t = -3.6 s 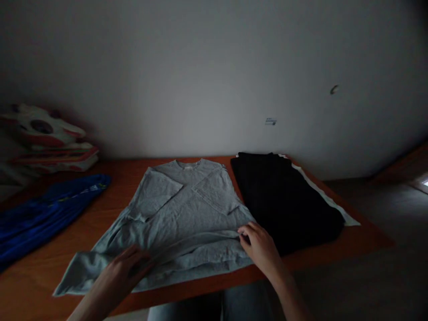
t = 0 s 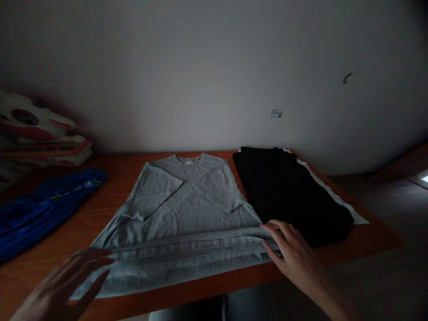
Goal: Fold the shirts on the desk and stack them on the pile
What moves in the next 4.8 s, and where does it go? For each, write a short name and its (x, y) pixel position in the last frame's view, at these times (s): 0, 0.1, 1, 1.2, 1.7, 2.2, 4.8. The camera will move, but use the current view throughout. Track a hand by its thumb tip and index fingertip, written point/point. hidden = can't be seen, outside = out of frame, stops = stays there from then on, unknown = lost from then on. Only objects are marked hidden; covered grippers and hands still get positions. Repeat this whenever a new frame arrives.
right hand: (266, 245)/(258, 230) (252, 256)/(241, 246) (234, 245)/(230, 239) (236, 248)/(232, 249) (244, 258)/(235, 258) (212, 279)/(206, 265) (261, 234)/(256, 235)

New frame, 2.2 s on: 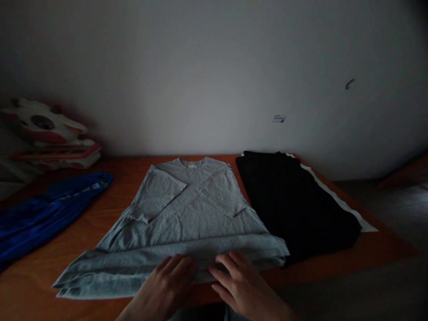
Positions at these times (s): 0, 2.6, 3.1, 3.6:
gray T-shirt: (185, 226) (186, 225) (185, 226) (188, 214)
right hand: (215, 284)/(208, 269) (264, 240)/(259, 241) (265, 227)/(262, 229) (241, 192)/(238, 193)

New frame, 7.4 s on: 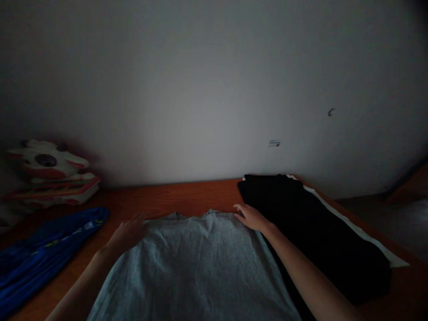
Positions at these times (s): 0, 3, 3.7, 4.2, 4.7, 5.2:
gray T-shirt: (195, 266) (315, 229) (318, 253) stops
blue marathon T-shirt: (45, 251) (45, 251) (45, 251) (45, 251) (45, 251) outside
left hand: (145, 223)/(148, 215) (279, 150)/(265, 139) (190, 242)/(191, 232) (169, 240)/(171, 237) (149, 242)/(149, 236) (61, 264)/(40, 260)
right hand: (235, 215)/(232, 210) (385, 252)/(392, 261) (251, 235)/(249, 227) (233, 226)/(231, 223) (240, 227)/(241, 225) (235, 232)/(237, 231)

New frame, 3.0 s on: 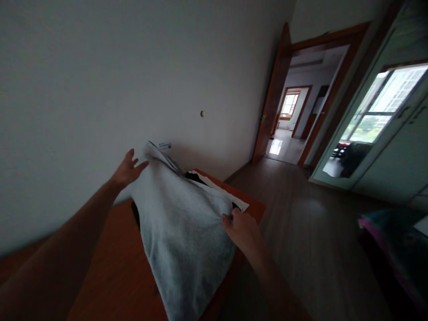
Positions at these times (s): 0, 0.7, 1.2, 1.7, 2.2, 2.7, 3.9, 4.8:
gray T-shirt: (184, 227) (193, 249) stops
left hand: (148, 158)/(135, 149) outside outside outside unknown
right hand: (226, 215)/(232, 218) (131, 276)/(131, 264) (100, 284)/(107, 276) (116, 275)/(129, 265) (109, 288)/(124, 277) (57, 315)/(81, 291) (73, 300)/(90, 303) (100, 286)/(95, 287)

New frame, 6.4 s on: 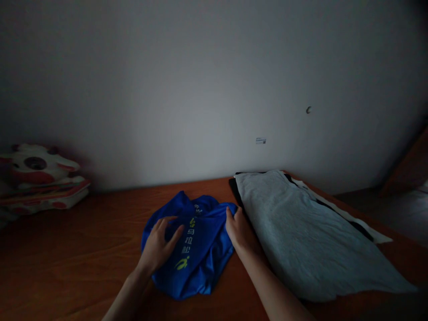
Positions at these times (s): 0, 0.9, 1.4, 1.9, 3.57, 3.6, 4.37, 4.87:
blue marathon T-shirt: (191, 243) (191, 249) (186, 257) (184, 271) (190, 239) (190, 237) (191, 211) (187, 236)
left hand: (180, 226)/(177, 217) (173, 235)/(178, 224) (165, 220)/(172, 215) (174, 234)/(172, 225) (135, 210)/(145, 209) (134, 210)/(144, 206) (166, 221)/(164, 220) (129, 215)/(134, 227)
right hand: (227, 206)/(228, 203) (217, 216)/(216, 210) (194, 239)/(196, 248) (196, 252)/(192, 231) (237, 201)/(228, 203) (238, 200)/(228, 200) (220, 214)/(217, 208) (241, 199)/(234, 206)

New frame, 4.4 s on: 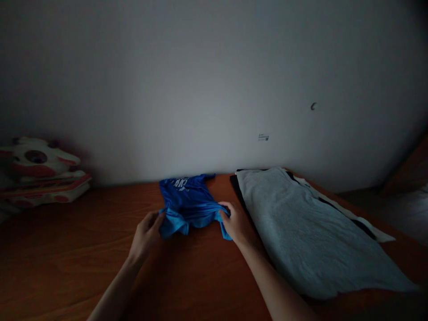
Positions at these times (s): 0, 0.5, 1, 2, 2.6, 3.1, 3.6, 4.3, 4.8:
blue marathon T-shirt: (191, 207) (188, 231) (188, 231) (189, 226) (188, 242) (187, 241) (190, 277) (190, 268) (188, 257)
left hand: (167, 216)/(165, 215) (129, 210)/(134, 222) (168, 223)/(161, 235) (110, 263)/(112, 258) (108, 314)/(128, 279) unknown
right hand: (221, 210)/(218, 204) (243, 196)/(236, 203) (220, 213)/(221, 212) (254, 243)/(243, 227) (263, 254)/(251, 246) (274, 242)/(274, 250) (265, 245)/(269, 256) (227, 237)/(232, 239) (211, 218)/(216, 207)

